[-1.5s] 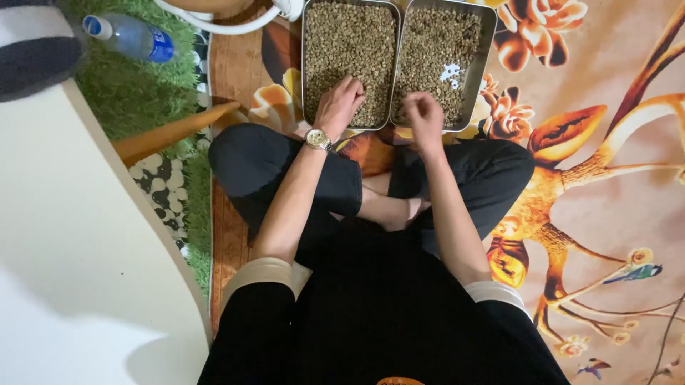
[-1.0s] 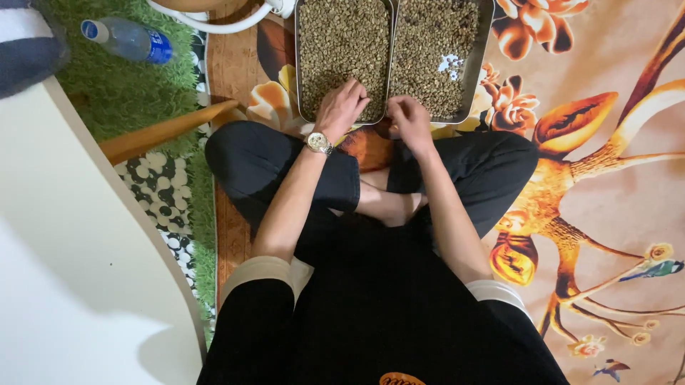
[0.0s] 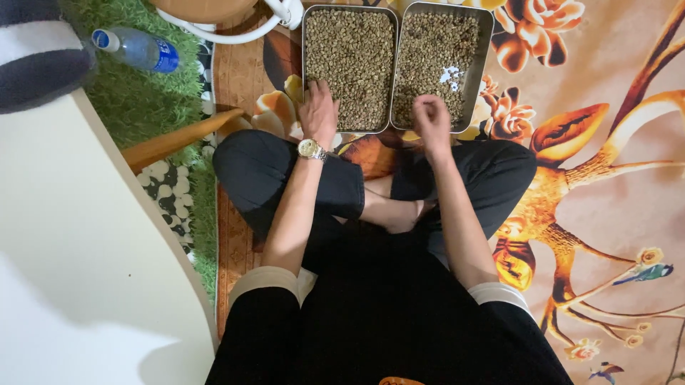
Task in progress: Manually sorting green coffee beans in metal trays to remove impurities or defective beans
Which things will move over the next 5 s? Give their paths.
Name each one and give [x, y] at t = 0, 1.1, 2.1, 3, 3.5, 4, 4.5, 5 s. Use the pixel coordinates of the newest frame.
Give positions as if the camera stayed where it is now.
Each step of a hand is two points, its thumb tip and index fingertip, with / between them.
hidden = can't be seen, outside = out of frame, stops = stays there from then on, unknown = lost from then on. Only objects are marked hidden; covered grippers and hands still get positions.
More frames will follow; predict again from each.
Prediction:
left hand: [338, 100]/[324, 86] [345, 84]/[352, 81] [344, 83]/[352, 83] [342, 86]/[350, 87] stops
right hand: [416, 103]/[417, 99] [412, 117]/[414, 112] [354, 96]/[355, 93] [353, 96]/[349, 85] [359, 93]/[358, 87] [401, 102]/[409, 97] [355, 106]/[362, 101] [381, 102]/[390, 93]

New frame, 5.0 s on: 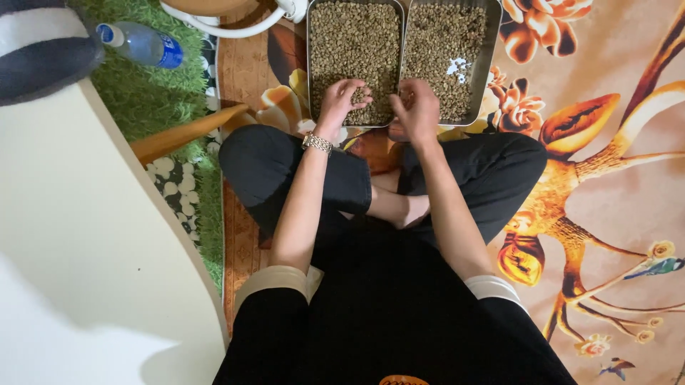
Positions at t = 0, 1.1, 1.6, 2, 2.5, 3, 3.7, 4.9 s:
left hand: [354, 82]/[363, 84] [363, 87]/[363, 83] stops
right hand: [392, 96]/[401, 87] [420, 96]/[424, 92] [367, 107]/[372, 96] [368, 102]/[372, 97] [369, 103]/[372, 100] [397, 96]/[399, 95] [365, 103]/[373, 93] [370, 98]/[372, 96]

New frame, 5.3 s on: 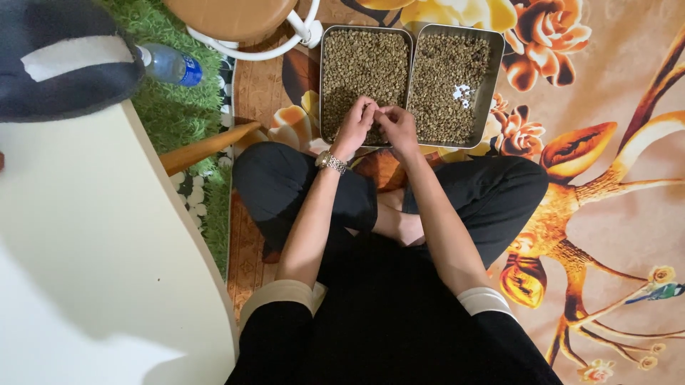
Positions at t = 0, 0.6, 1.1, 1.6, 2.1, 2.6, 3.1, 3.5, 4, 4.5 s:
left hand: [372, 105]/[378, 108] [363, 96]/[372, 114] [374, 99]/[379, 113] [368, 102]/[374, 115] [369, 100]/[378, 107] [376, 97]/[384, 106] [381, 97]/[381, 121] [381, 101]/[380, 125] [375, 115]/[382, 117] [373, 108]/[379, 116]
right hand: [376, 113]/[378, 113] [418, 108]/[412, 118] [371, 113]/[376, 102] [384, 112]/[385, 112] [416, 105]/[409, 109] [374, 109]/[375, 100] [373, 111]/[376, 109] [377, 114]/[378, 114] [439, 106]/[429, 112] [368, 122]/[380, 116]

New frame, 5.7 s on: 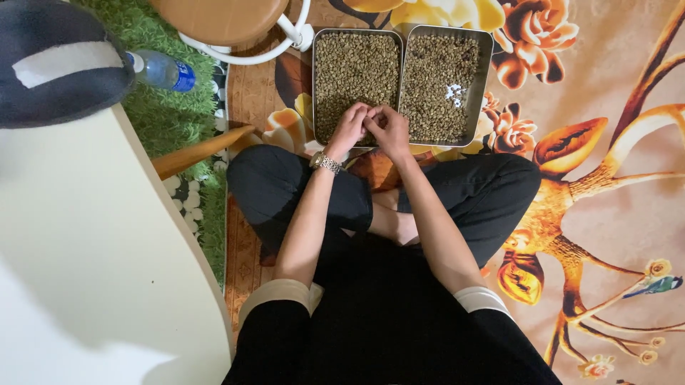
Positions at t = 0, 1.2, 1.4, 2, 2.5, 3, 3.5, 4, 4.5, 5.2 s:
right hand: [365, 119]/[368, 116] [360, 123]/[366, 115] [361, 124]/[365, 117] [423, 108]/[407, 117] [356, 127]/[362, 117] [363, 120]/[366, 117] [431, 114]/[429, 116] [358, 139]/[364, 124] [357, 130]/[360, 126] [363, 137]/[367, 123]

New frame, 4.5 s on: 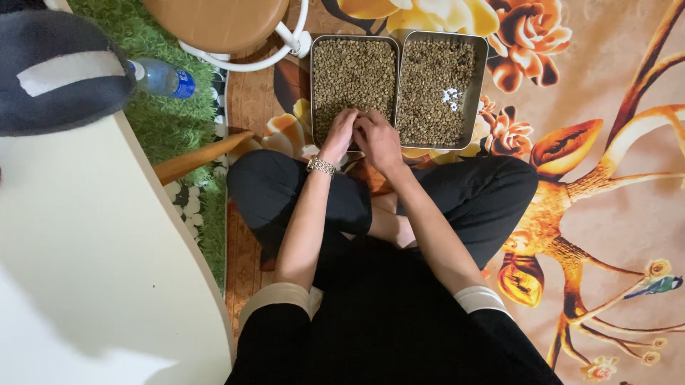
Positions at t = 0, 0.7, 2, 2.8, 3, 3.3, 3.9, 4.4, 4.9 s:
right hand: [354, 133]/[357, 129] [360, 140]/[364, 126] [429, 114]/[425, 116] [359, 137]/[363, 129] [358, 134]/[361, 129] [363, 129]/[363, 124] [435, 114]/[431, 115] [361, 136]/[362, 124] [364, 127]/[366, 123]

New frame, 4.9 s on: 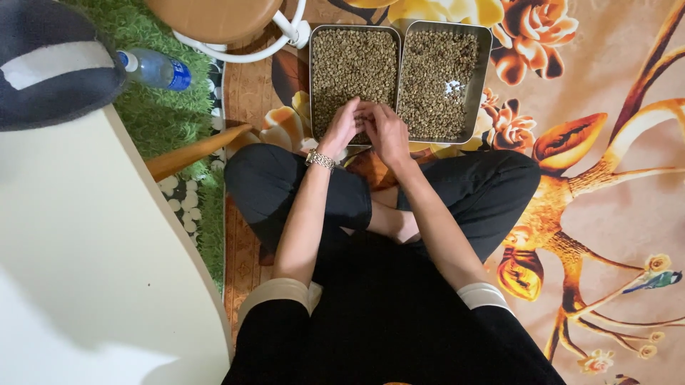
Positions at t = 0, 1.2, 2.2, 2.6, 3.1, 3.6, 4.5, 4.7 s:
left hand: [360, 93]/[374, 100] [357, 105]/[365, 99] [443, 169]/[439, 164] [398, 157]/[402, 159] [354, 113]/[354, 107] [367, 115]/[366, 109] [402, 113]/[400, 110] [442, 109]/[440, 106]
right hand: [367, 121]/[368, 116] [370, 120]/[374, 118] [370, 128]/[368, 121] [395, 111]/[399, 107] [427, 152]/[430, 154] stops

